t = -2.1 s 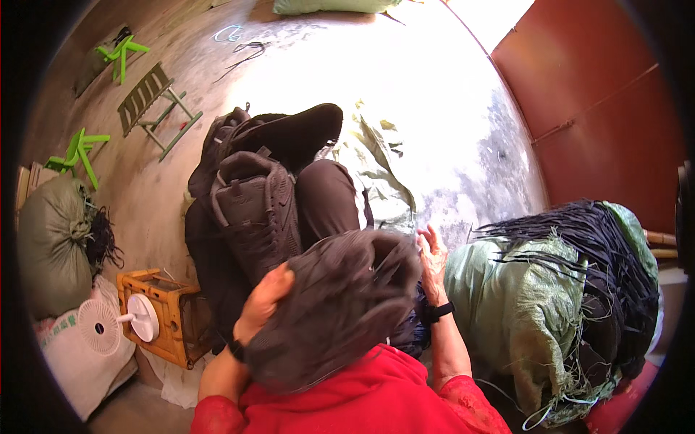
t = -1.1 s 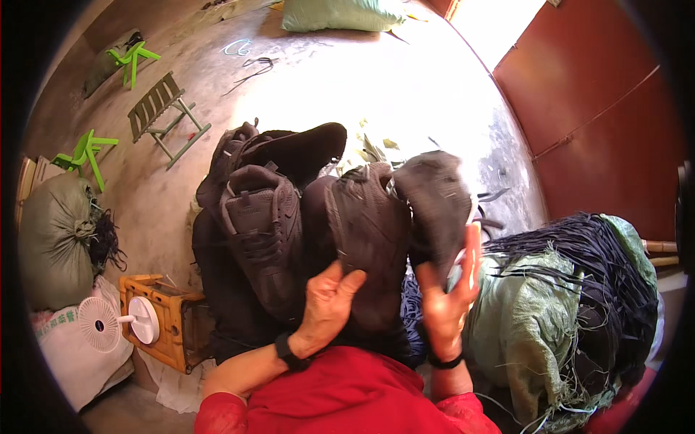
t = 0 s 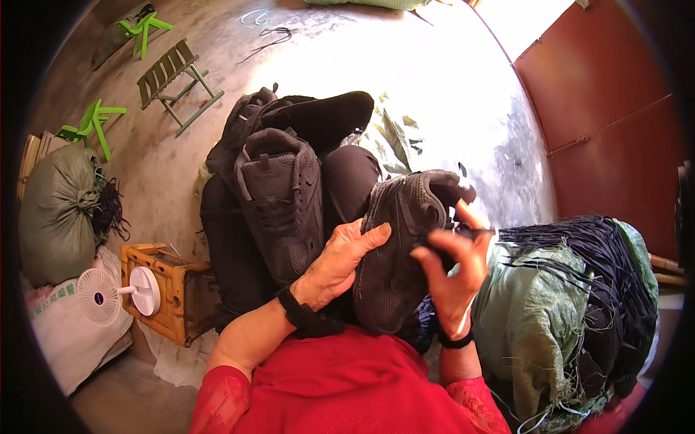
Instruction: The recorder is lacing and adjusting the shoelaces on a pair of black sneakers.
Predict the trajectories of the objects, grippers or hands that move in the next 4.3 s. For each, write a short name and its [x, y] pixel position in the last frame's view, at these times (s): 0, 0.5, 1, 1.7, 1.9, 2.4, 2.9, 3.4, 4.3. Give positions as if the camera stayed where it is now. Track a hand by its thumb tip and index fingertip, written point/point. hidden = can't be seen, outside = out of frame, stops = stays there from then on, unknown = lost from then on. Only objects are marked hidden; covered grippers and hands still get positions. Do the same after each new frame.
black laced sneaker upper: [400, 250] [396, 252] [405, 250] [406, 239] [405, 241] [410, 233] [459, 208] [466, 120] [457, 11]
black laced sneaker upper: [426, 222] [425, 227] [428, 230] [420, 218] [419, 220] [423, 214] [462, 197] [467, 114] [457, 11]
left hand: [387, 225]/[402, 222] [381, 224]/[397, 223] [397, 214]/[414, 212] [385, 208]/[403, 205] [383, 209]/[402, 207] [392, 202]/[407, 196] [377, 247]/[382, 216] [292, 166]/[277, 138] [281, 158]/[277, 131]
right hand: [413, 255]/[433, 236] [452, 210]/[455, 200] [496, 237]/[497, 221] [459, 275]/[412, 253] [440, 268]/[419, 250] [451, 266]/[421, 251] [476, 243]/[472, 226] [445, 264]/[448, 251] [487, 21]/[483, 15]

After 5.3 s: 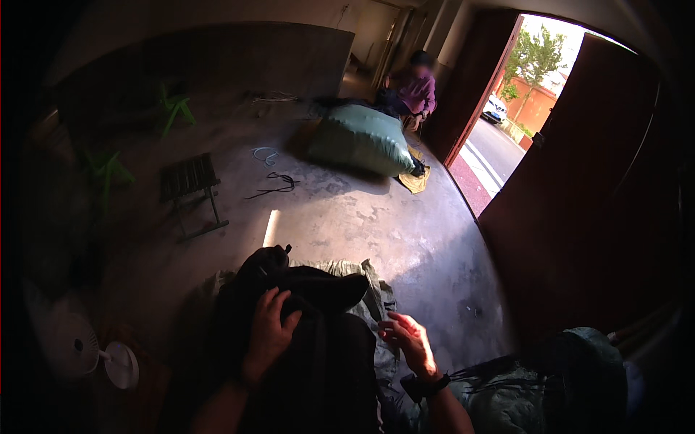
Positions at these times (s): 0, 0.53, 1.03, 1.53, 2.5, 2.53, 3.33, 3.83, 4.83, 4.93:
left hand: [298, 315]/[287, 295] [283, 300]/[289, 286] [269, 358]/[261, 334] [292, 352]/[282, 330] [309, 354]/[309, 356] [309, 356]/[309, 358] [270, 352]/[267, 337] [284, 362]/[274, 355] [287, 372]/[284, 367] [279, 362]/[274, 356]
right hand: [396, 326]/[388, 317] outside [357, 345]/[353, 344] [344, 327]/[323, 314] [344, 325]/[333, 329] [344, 325]/[332, 330] [334, 326]/[324, 325] [332, 361]/[330, 352] stops

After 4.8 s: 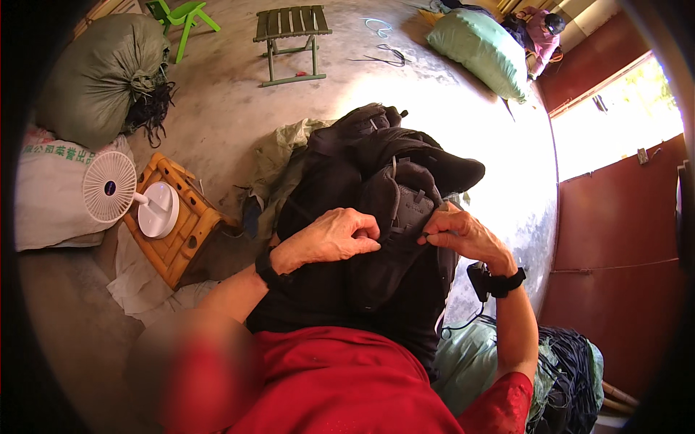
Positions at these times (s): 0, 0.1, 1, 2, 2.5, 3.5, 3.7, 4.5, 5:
black flat shoelace: [396, 241] [395, 238] [394, 237] [381, 228] [358, 217] [394, 235] [401, 234] [406, 228] [409, 236]
left hand: [375, 247]/[370, 240] [369, 233]/[364, 224] [373, 231]/[378, 221] [332, 188]/[340, 165] [100, 145]/[127, 117] [383, 233]/[389, 225] [398, 227]/[403, 223] [391, 228]/[405, 214] [397, 232]/[406, 209]
right hand: [429, 244]/[426, 241] [428, 245]/[425, 243] [426, 241]/[422, 238] [461, 207]/[449, 193] [442, 193]/[433, 186] [431, 203]/[427, 191] [430, 203]/[426, 191] [430, 204]/[425, 193] [416, 241]/[427, 234]

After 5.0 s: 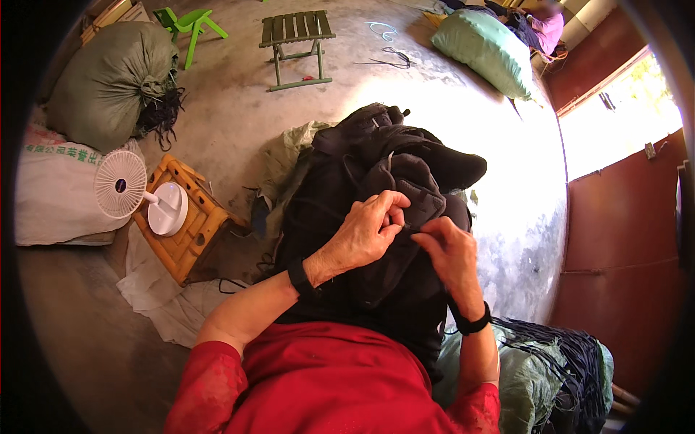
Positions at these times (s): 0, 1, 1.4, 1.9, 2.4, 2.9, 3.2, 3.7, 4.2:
black flat shoelace: [408, 230] [421, 232] [399, 219] [412, 233] [412, 233] [409, 227] [403, 242] [403, 222] [396, 224]
left hand: [397, 226]/[405, 204] [364, 209]/[369, 177] [333, 177]/[343, 170] [361, 210]/[379, 180] [390, 233]/[394, 210] [381, 232]/[382, 220] [390, 219]/[389, 214] [281, 131]/[295, 124] [169, 127]/[172, 119]
right hand: [417, 236]/[428, 229] [517, 285]/[525, 276] [468, 243]/[455, 236] [479, 246]/[470, 238] [432, 246]/[438, 225] [432, 239]/[435, 219] [411, 276]/[409, 272] [553, 248]/[552, 236] [581, 291]/[577, 281]

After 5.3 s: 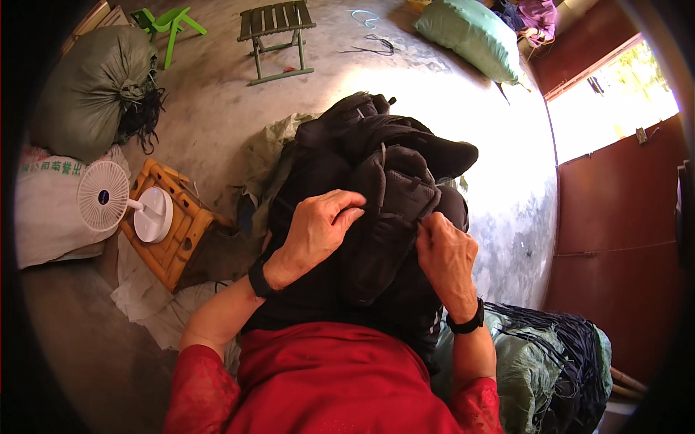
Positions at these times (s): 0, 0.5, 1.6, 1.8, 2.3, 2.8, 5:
black flat shoelace: [391, 220] [390, 221] [421, 218] [424, 204] [450, 201] [450, 208] [439, 203]
left hand: [359, 211]/[362, 200] [364, 208]/[361, 205] [377, 209]/[386, 206] [400, 227]/[404, 222] [417, 222]/[447, 210] [377, 200]/[381, 197] [415, 143]/[425, 141]
right hand: [423, 225]/[431, 230] [422, 228]/[425, 232] [429, 192]/[424, 205] [441, 183]/[430, 193] [631, 138]/[621, 128] [586, 198]/[581, 194] [673, 209]/[675, 188]

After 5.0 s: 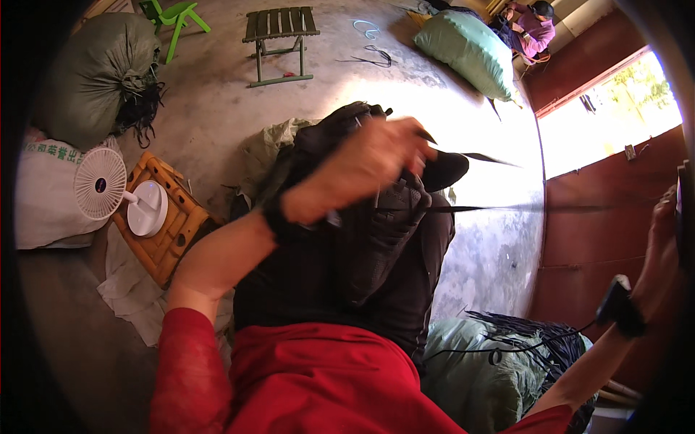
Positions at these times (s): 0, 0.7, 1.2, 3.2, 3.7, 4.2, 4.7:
black flat shoelace: [434, 208] [375, 215] [390, 219] [431, 215] [458, 207] [453, 199] [438, 214]
left hand: [417, 151]/[425, 150] [206, 118]/[215, 117] [361, 204]/[362, 200] [389, 225]/[393, 217] [394, 231]/[394, 225] [406, 216]/[395, 217] [375, 201]/[373, 193]
right hand: [657, 219]/[660, 200] [435, 228]/[428, 227] [421, 229]/[416, 242] [487, 160]/[474, 166] [604, 182]/[596, 182] [616, 124]/[613, 111] [516, 202]/[510, 189]

